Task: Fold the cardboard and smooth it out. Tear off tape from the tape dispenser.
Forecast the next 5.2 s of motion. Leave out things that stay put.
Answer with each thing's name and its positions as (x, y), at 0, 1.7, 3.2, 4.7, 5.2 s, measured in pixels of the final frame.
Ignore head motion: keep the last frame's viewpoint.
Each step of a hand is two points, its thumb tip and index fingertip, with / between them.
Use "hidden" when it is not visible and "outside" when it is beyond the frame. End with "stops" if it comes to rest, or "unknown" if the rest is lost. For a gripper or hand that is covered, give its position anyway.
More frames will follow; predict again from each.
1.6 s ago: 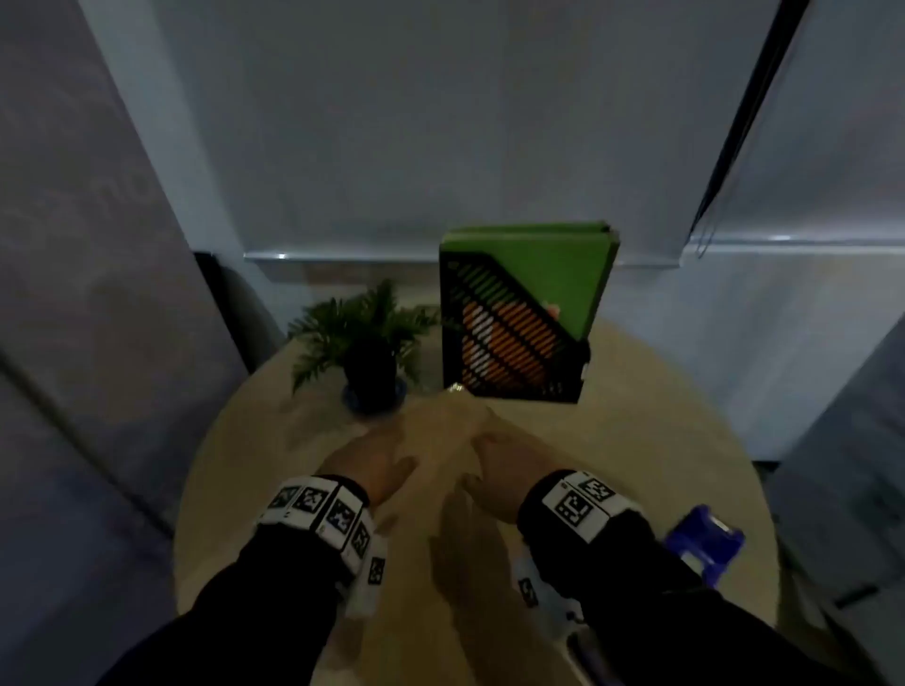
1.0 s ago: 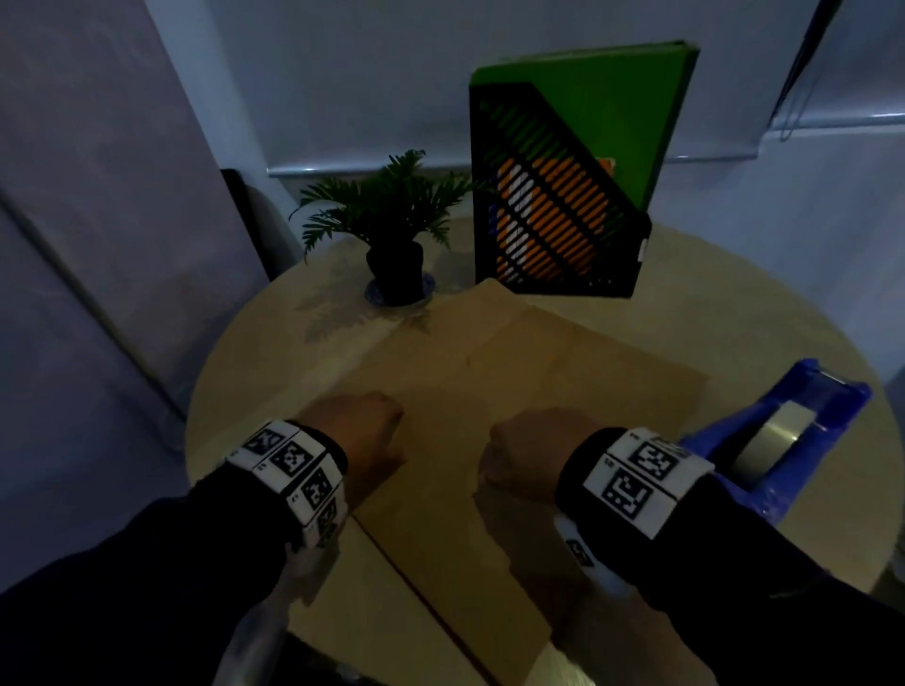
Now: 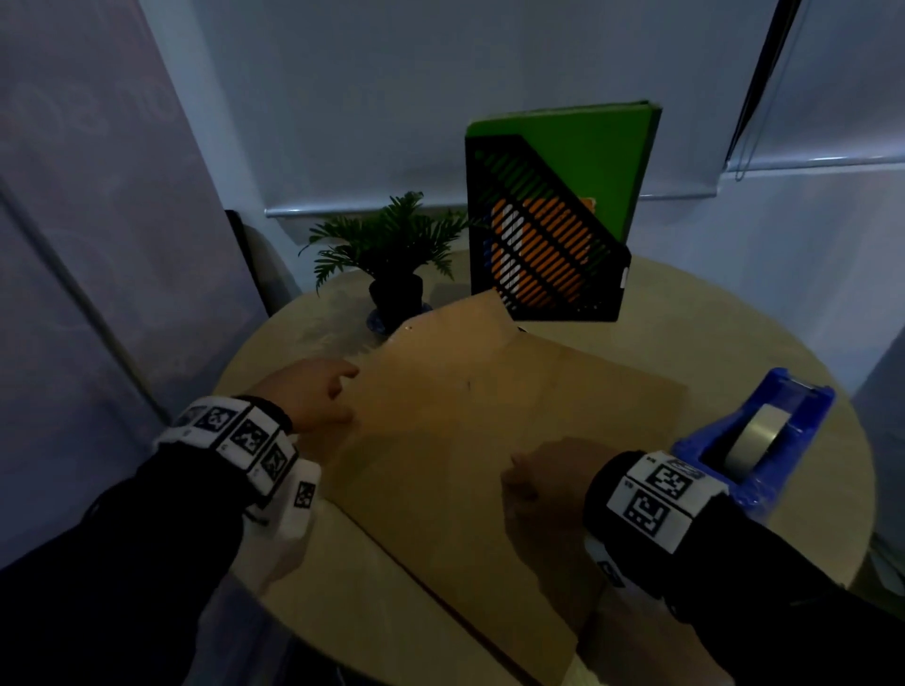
brown cardboard folder: (488, 446) (525, 470) (598, 407) stops
blue tape dispenser: (752, 446) (752, 446) (717, 455) (709, 430) (713, 432)
left hand: (360, 411)/(361, 368) (434, 449)/(437, 424) (760, 500)/(688, 453) (689, 400)/(685, 416) (756, 440)/(691, 444)
right hand: (511, 507)/(512, 486) (509, 442)/(513, 424) (806, 378)/(803, 403) (779, 421)/(770, 469) (772, 402)/(781, 447)

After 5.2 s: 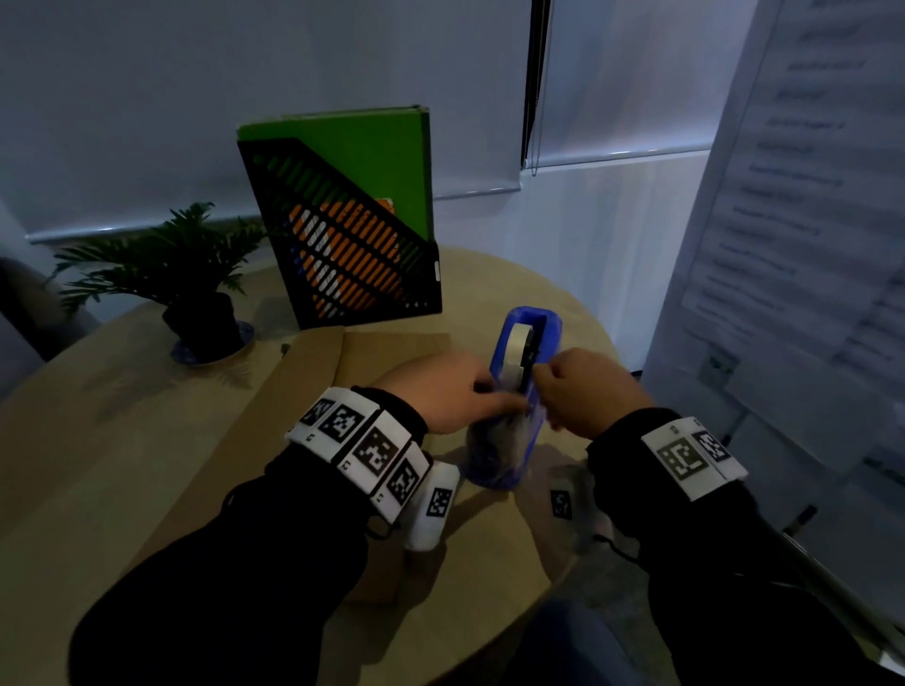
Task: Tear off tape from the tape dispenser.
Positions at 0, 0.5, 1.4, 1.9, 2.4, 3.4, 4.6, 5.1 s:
left hand: (522, 400)/(479, 415) (490, 413)/(485, 399) (491, 379)/(498, 383) (491, 367)/(510, 382) (508, 363)/(511, 381) (495, 380)/(499, 398) (497, 393)/(489, 413) (493, 402)/(481, 411)
right hand: (537, 364)/(549, 401) (527, 318)/(549, 314) (488, 315)/(529, 336) (488, 318)/(534, 341) (488, 319)/(532, 328) stops

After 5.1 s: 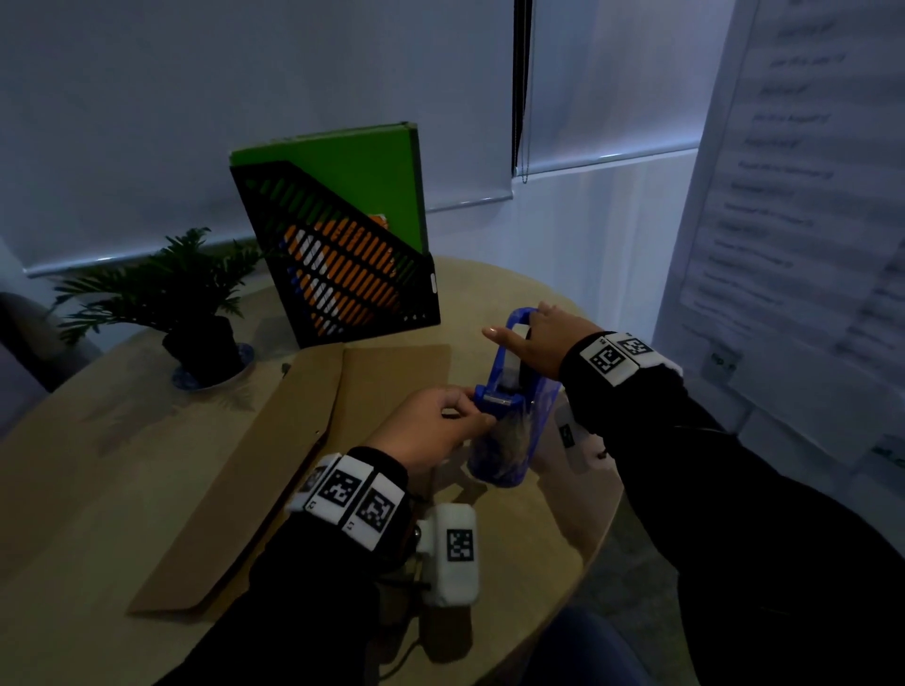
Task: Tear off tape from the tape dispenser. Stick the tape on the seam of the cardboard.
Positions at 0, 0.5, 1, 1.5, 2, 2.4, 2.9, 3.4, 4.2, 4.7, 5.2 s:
brown cardboard folder: (322, 446) (322, 446) (322, 446) (322, 446) (322, 446) (324, 472) (330, 455) (332, 456) (335, 460) stops
strip of clear tape: (488, 416) (395, 408) (322, 411) (278, 441) (234, 459) (251, 480) (250, 529) (243, 562) (255, 566) (258, 569) (251, 580)
left hand: (495, 413)/(483, 424) (376, 413)/(398, 411) (298, 430)/(321, 426) (257, 468)/(276, 456) (216, 494)/(239, 464) (193, 556)/(213, 534) (190, 593)/(223, 540) (215, 582)/(239, 534) (220, 582)/(243, 539) (222, 582)/(244, 534) (223, 580)/(238, 547)
right hand: (485, 331)/(529, 336) (423, 341)/(422, 340) (317, 393)/(325, 409) (268, 429)/(274, 439) (216, 455)/(225, 461) (244, 472)/(254, 488) (242, 517)/(269, 523) (244, 547)/(258, 563) (252, 551)/(262, 568) (255, 552)/(273, 563) (260, 555)/(252, 595)

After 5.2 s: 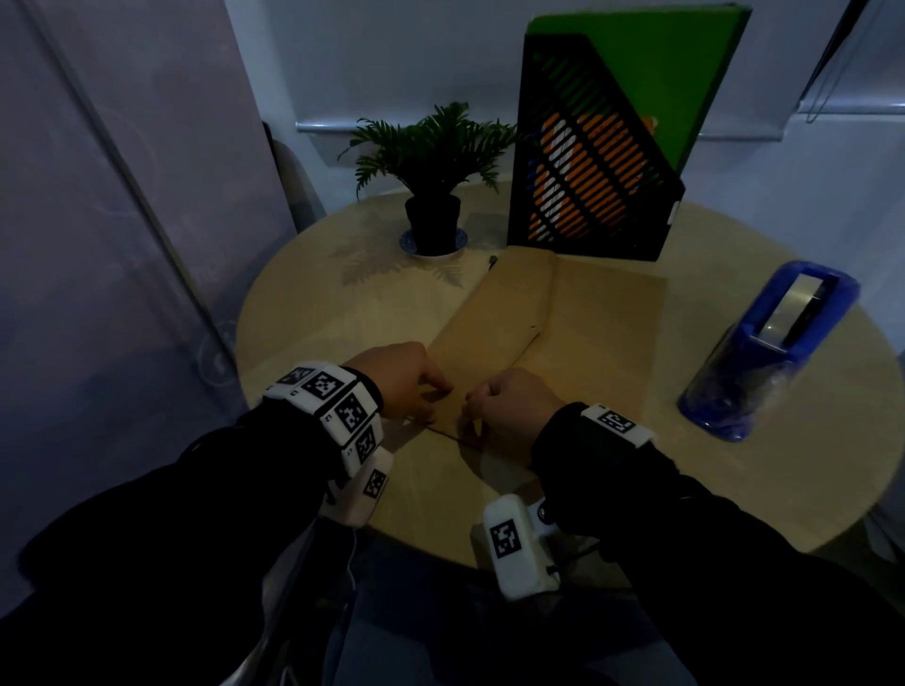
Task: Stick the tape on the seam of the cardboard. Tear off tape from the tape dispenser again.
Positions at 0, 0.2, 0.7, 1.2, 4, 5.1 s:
brown cardboard folder: (540, 354) (541, 353) (541, 352) (540, 352) (534, 354) (551, 336)
blue tape dispenser: (765, 349) (765, 349) (765, 349) (765, 349) (765, 349) (738, 361)
left hand: (437, 410)/(447, 391) (437, 411)/(443, 395) (456, 419)/(427, 408) (455, 421)/(429, 402) (437, 399)/(444, 392) (725, 335)/(708, 342)
right hand: (470, 403)/(461, 430) (471, 402)/(462, 424) (473, 403)/(479, 429) (470, 401)/(467, 420) (495, 366)/(497, 371) (821, 274)/(813, 275)

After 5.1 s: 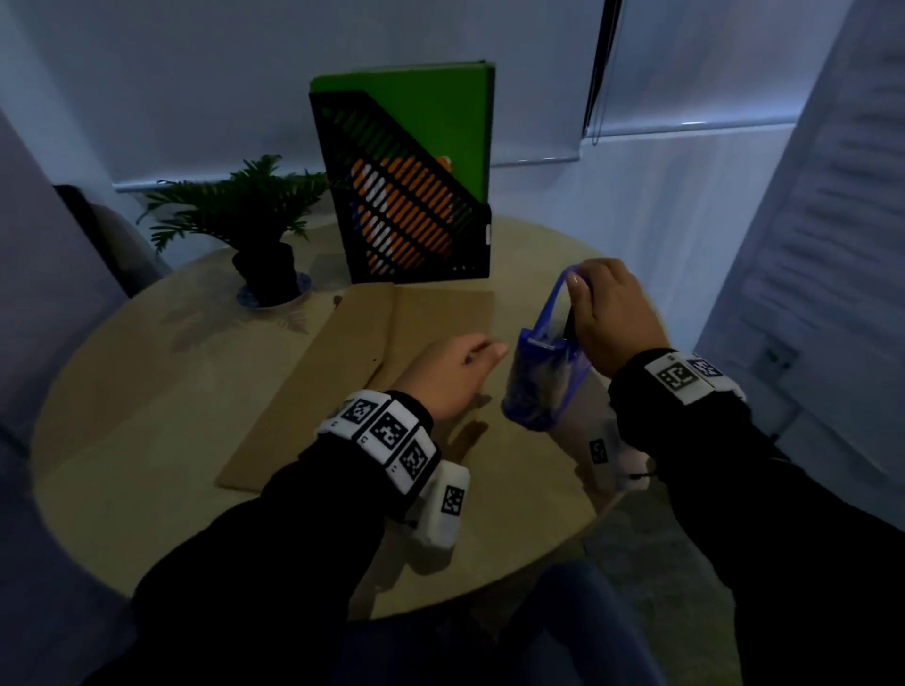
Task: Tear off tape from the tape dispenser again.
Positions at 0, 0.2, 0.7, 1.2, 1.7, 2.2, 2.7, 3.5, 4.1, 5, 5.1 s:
blue tape dispenser: (552, 356) (551, 356) (553, 354) (554, 354) (553, 352) (552, 353) (550, 355) (551, 354) (551, 354) (542, 336) (542, 336)
strip of clear tape: hidden hidden hidden hidden hidden hidden hidden (543, 345) (540, 346) (449, 327) (438, 328)
left hand: (505, 343)/(505, 349) (524, 316)/(527, 335) (533, 319)/(550, 338) (546, 316)/(554, 342) (550, 313)/(555, 320) (548, 328)/(552, 332) (542, 346)/(551, 348) (544, 346)/(549, 351) (542, 350)/(537, 365) (445, 330)/(458, 336) (430, 332)/(441, 334)
right hand: (570, 278)/(574, 278) (571, 264)/(589, 266) (559, 264)/(585, 298) (557, 271)/(581, 292) (557, 274)/(583, 289) (559, 270)/(584, 299) (556, 272)/(587, 300) (555, 273)/(587, 299) (556, 273)/(588, 293) (515, 271)/(518, 259) (474, 287)/(473, 287)

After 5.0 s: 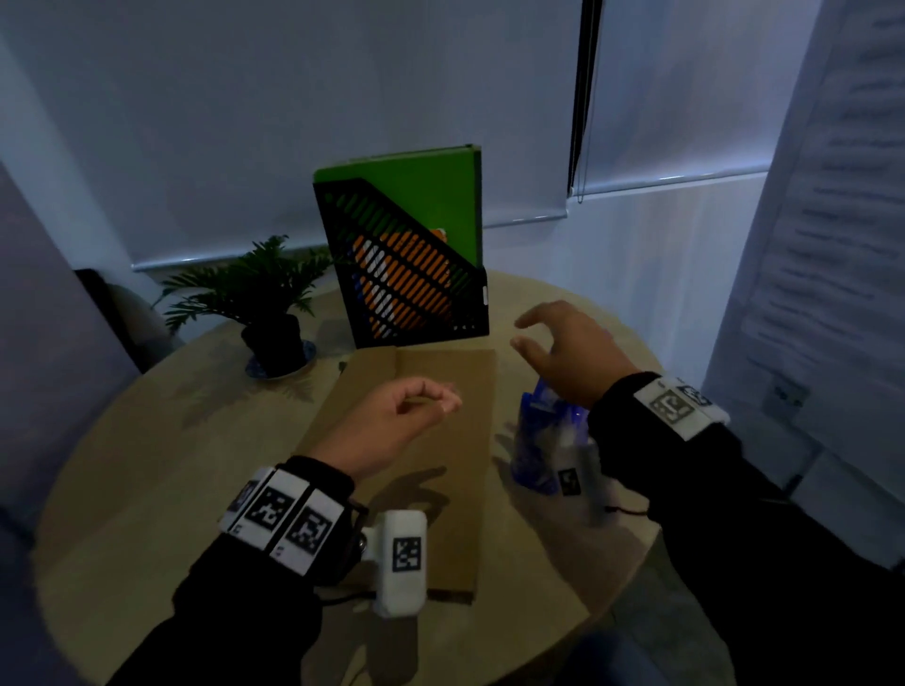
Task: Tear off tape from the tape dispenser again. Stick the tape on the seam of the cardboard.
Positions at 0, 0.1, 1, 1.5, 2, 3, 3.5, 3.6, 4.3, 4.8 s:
brown cardboard folder: (389, 460) (389, 460) (389, 460) (389, 460) (389, 460) (377, 442) stops
strip of clear tape: (454, 397) (443, 400) (338, 429) (304, 440) (325, 449) (326, 510) (327, 513) (327, 513) (331, 518) (335, 518)
left hand: (450, 401)/(463, 406) (435, 403)/(446, 405) (327, 447)/(338, 440) (293, 458)/(308, 451) (286, 469)/(308, 471) (286, 510)/(319, 512) (295, 517)/(320, 513) (297, 522)/(319, 515) (301, 528)/(319, 521) (302, 529)/(318, 524)
right hand: (514, 338)/(517, 324) (476, 356)/(475, 355) (331, 422)/(337, 429) (292, 437)/(302, 442) (321, 443)/(336, 456) (327, 497)/(348, 492) (326, 503)/(349, 497) (326, 503)/(350, 500) (328, 502)/(352, 502) (323, 504)/(350, 507)

